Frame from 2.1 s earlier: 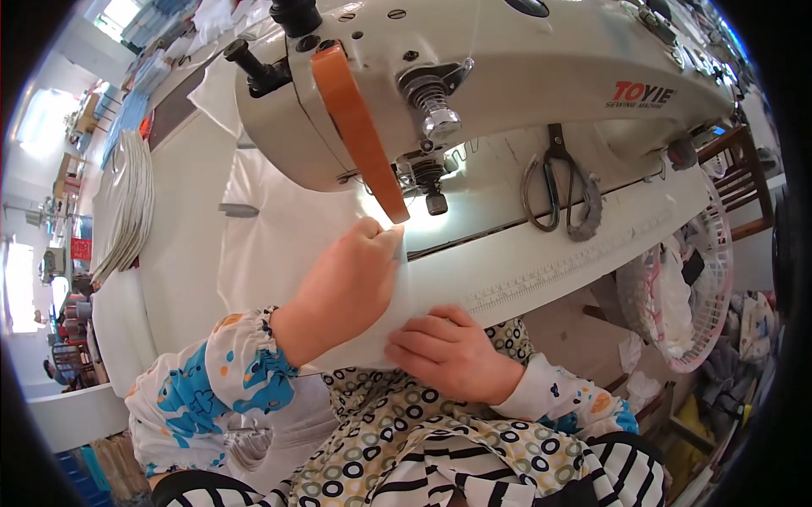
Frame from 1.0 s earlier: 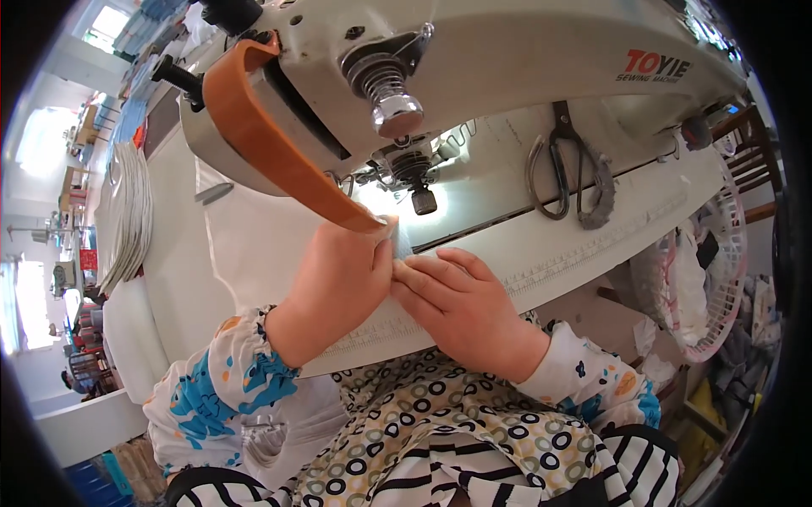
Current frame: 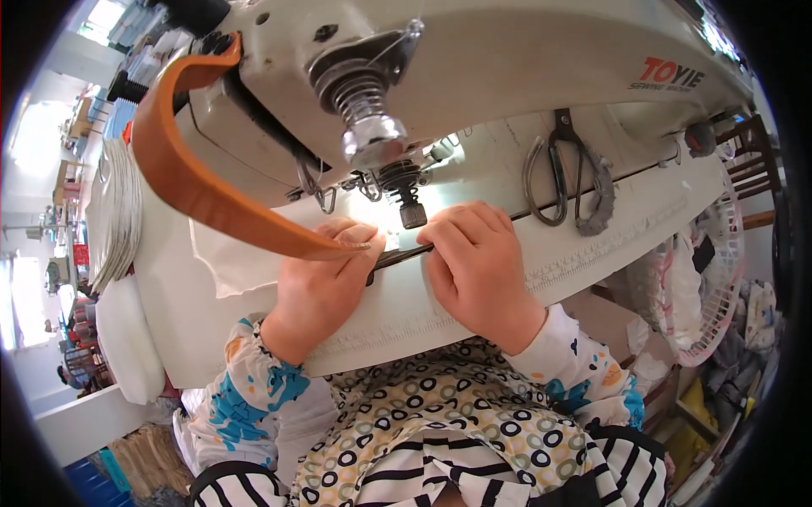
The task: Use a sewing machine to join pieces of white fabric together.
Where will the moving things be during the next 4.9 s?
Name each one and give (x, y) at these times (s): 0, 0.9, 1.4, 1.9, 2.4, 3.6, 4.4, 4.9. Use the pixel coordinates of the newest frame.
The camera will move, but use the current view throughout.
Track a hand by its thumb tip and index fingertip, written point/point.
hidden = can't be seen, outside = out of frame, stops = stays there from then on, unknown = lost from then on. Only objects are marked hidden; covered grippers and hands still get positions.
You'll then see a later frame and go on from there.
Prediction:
white satin panel with grey loop: (235, 253) (243, 151) (250, 145) (227, 146) stops
white satin panel with grey loop: hidden hidden hidden hidden (98, 224) (103, 215) (288, 358) (324, 351)
white mesh padding sheet: hidden hidden hidden (113, 354) (124, 339) (249, 364) (363, 285) (403, 394)
left hand: (361, 255)/(382, 238) (353, 203)/(356, 191) (359, 204)/(361, 197) (268, 192)/(262, 177) (138, 344)/(140, 345) (126, 215)/(129, 219) (307, 263)/(307, 248) (356, 234)/(350, 228)
right hand: (439, 253)/(424, 239) (458, 188)/(453, 159) (487, 178)/(496, 175) (340, 241)/(322, 228) (322, 220)/(305, 201) (369, 350)/(342, 335) (389, 336)/(371, 303) (387, 284)/(380, 248)

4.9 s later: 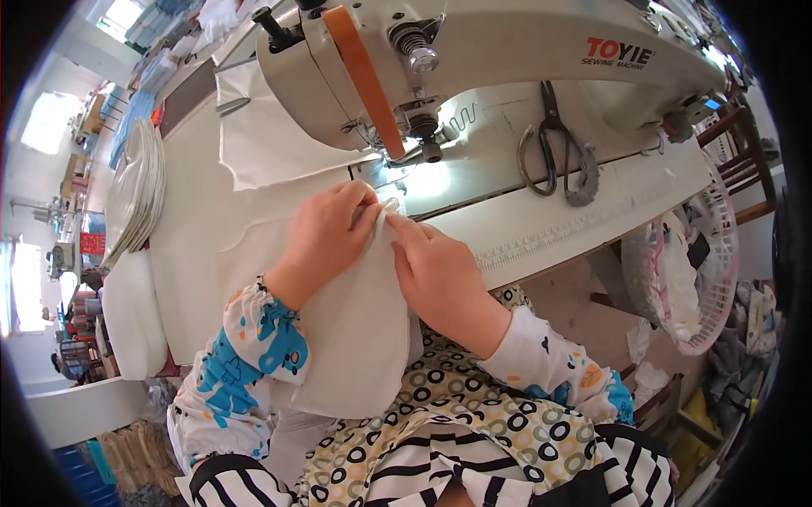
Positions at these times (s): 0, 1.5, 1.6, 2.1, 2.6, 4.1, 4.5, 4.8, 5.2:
white satin panel with grey loop: (336, 311) (340, 280) (341, 279) (340, 273) (346, 272) (313, 250) (297, 236) (281, 211) (264, 190)
white mesh padding sheet: (414, 340) hidden hidden hidden hidden (417, 263) (405, 218) (397, 213) (378, 216)
left hand: (371, 209)/(365, 204) (365, 192)/(379, 179) (364, 190)/(378, 177) (357, 187)/(374, 166) (359, 185)/(374, 166) (395, 345)/(416, 291) (387, 311)/(416, 261) (376, 263)/(400, 227) (356, 224)/(377, 198)
right hand: (398, 250)/(393, 219) (409, 214)/(399, 177) (410, 213)/(399, 177) (441, 162)/(441, 138) (445, 134)/(452, 125) (430, 210)/(403, 198) (430, 210)/(400, 199) (427, 209)/(400, 196) (426, 219)/(405, 208)

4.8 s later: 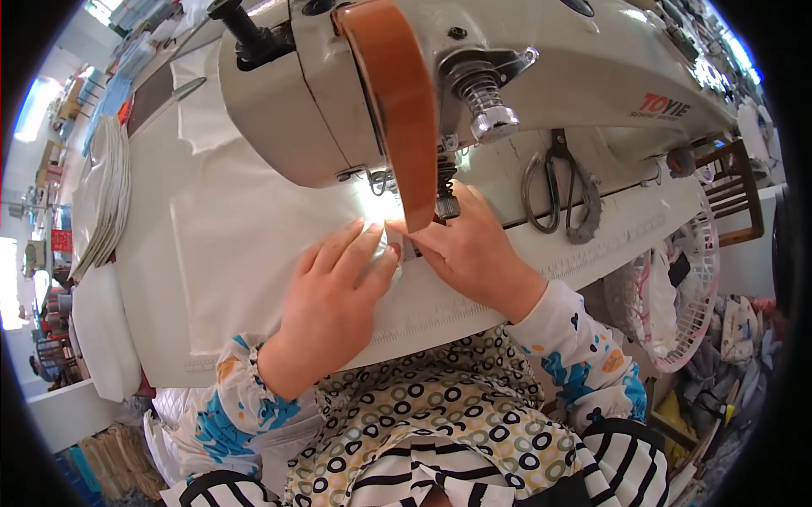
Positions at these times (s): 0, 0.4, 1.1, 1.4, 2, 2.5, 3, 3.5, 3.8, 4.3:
white satin panel with grey loop: (260, 241) (240, 216) (241, 225) (240, 218) (248, 221) (257, 238) (269, 246) (269, 239) (257, 222) (262, 220)
white mesh padding sheet: (396, 253) (373, 259) hidden hidden hidden hidden hidden hidden hidden hidden
left hand: (364, 294)/(391, 257) (343, 251)/(367, 222) (354, 258)/(373, 227) (357, 251)/(373, 225) (345, 244)/(372, 216) (352, 257)/(378, 224) (375, 259)/(390, 223) (386, 252)/(393, 228) (380, 239)/(388, 222) (366, 263)/(385, 251)
right hand: (422, 237)/(393, 223) (420, 248)/(399, 238) (424, 232)/(416, 218) (425, 234)/(418, 219) (326, 378)/(300, 352) (359, 384)/(329, 360) (408, 374)/(383, 353) (413, 331)/(390, 315) (406, 300)/(379, 283) (405, 294)/(382, 279)

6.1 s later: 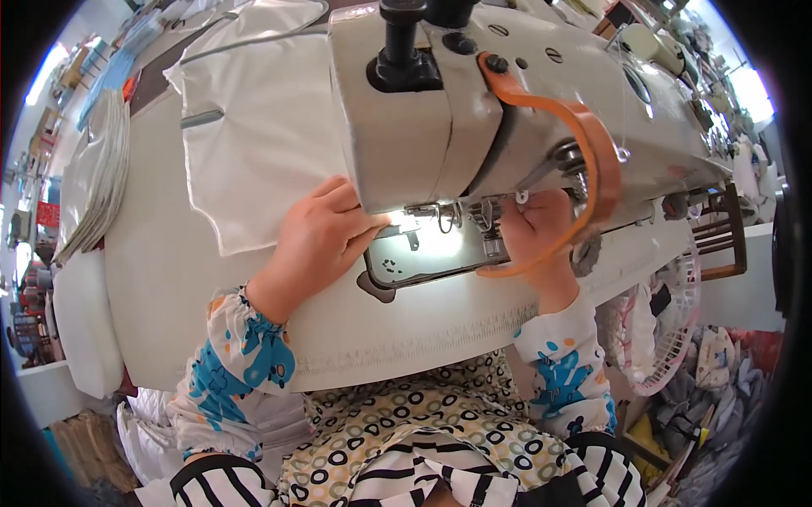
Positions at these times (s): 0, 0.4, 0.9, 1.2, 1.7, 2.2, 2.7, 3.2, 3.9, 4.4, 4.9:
white satin panel with grey loop: (266, 146) (247, 138) stops
white satin panel with grey loop: hidden hidden (81, 172) (81, 172) (81, 172) (80, 172) (229, 345) (295, 344) (344, 357) (341, 360) (331, 363)
white mesh padding sheet: (86, 323) (86, 323) (84, 318) (86, 319) (225, 355) (286, 334) (370, 294) (389, 265) hidden hidden hidden
left hand: (370, 233)/(379, 221) (344, 281)/(325, 295) (96, 323)/(89, 326) (89, 323)/(94, 326) (109, 188)/(105, 191) (54, 208)/(56, 208) (298, 408)/(288, 395) (291, 229)/(290, 201) (380, 226)/(366, 224) (387, 240)/(372, 238) (369, 230)/(361, 230)
right hand: (489, 200)/(491, 201) (379, 294)/(366, 274) (324, 251)/(305, 216) (326, 250)/(310, 214) (312, 357)/(283, 332) (390, 341)/(368, 325) (379, 340)/(364, 309) (379, 342)/(368, 311) (398, 278)/(398, 237) (400, 289)/(400, 249) (396, 285)/(394, 242)

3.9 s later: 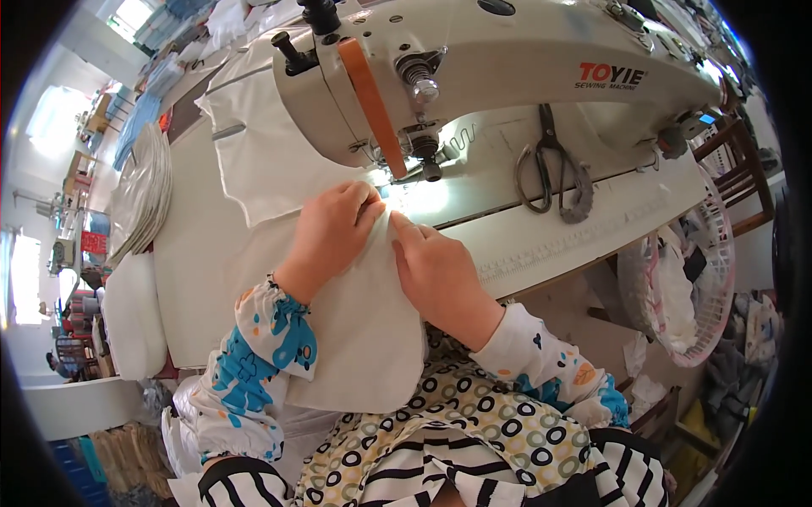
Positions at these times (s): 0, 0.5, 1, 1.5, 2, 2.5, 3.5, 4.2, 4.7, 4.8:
white satin panel with grey loop: (349, 317) (351, 325) (342, 328) (351, 324) (354, 326) (362, 315) (358, 300) stops
left hand: (379, 207)/(369, 208) (390, 220)/(379, 221) (374, 214)/(369, 216) (382, 213)/(369, 216) (375, 212)/(365, 209) (379, 202)/(372, 199) (367, 216)/(382, 199) (365, 206)/(380, 185) (362, 210)/(371, 194) (382, 254)/(386, 220)
right hand: (398, 249)/(395, 214) (406, 263)/(403, 227) (402, 260)/(396, 222) (407, 263)/(400, 221) (411, 260)/(400, 220) (411, 243)/(400, 207) (411, 235)/(401, 200) (455, 159)/(455, 148) (460, 197)/(459, 178) (465, 251)/(457, 235)

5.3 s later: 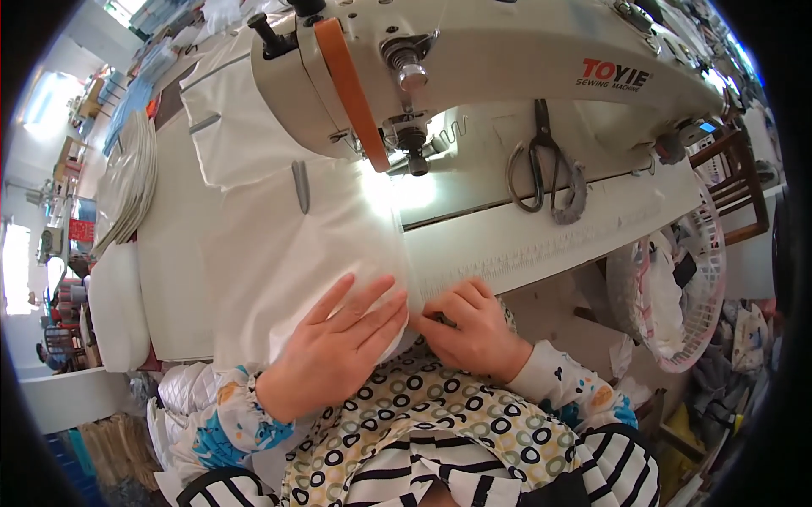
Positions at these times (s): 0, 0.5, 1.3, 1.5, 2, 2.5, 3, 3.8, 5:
white satin panel with grey loop: (304, 253) (305, 255) (267, 215) (255, 200) (250, 198) (243, 202) (242, 200) (250, 201) (274, 221)
white mesh padding sheet: (409, 273) (416, 322) (390, 246) (378, 239) (371, 245) hidden hidden hidden hidden
left hand: (373, 347)/(401, 310) (384, 342)/(407, 312) (372, 261)/(389, 232) (361, 237)/(381, 210) (364, 244)/(378, 224) (354, 222)/(374, 205) (343, 234)/(368, 210) (346, 221)/(362, 203) (379, 243)/(388, 221)
right hand: (430, 328)/(419, 322) (434, 259)/(413, 250) (413, 216)/(415, 214) (418, 219)/(402, 205) (415, 224)/(396, 217) (420, 213)/(408, 201) (414, 218)/(405, 198) (327, 338)/(299, 309) (391, 330)/(371, 314)

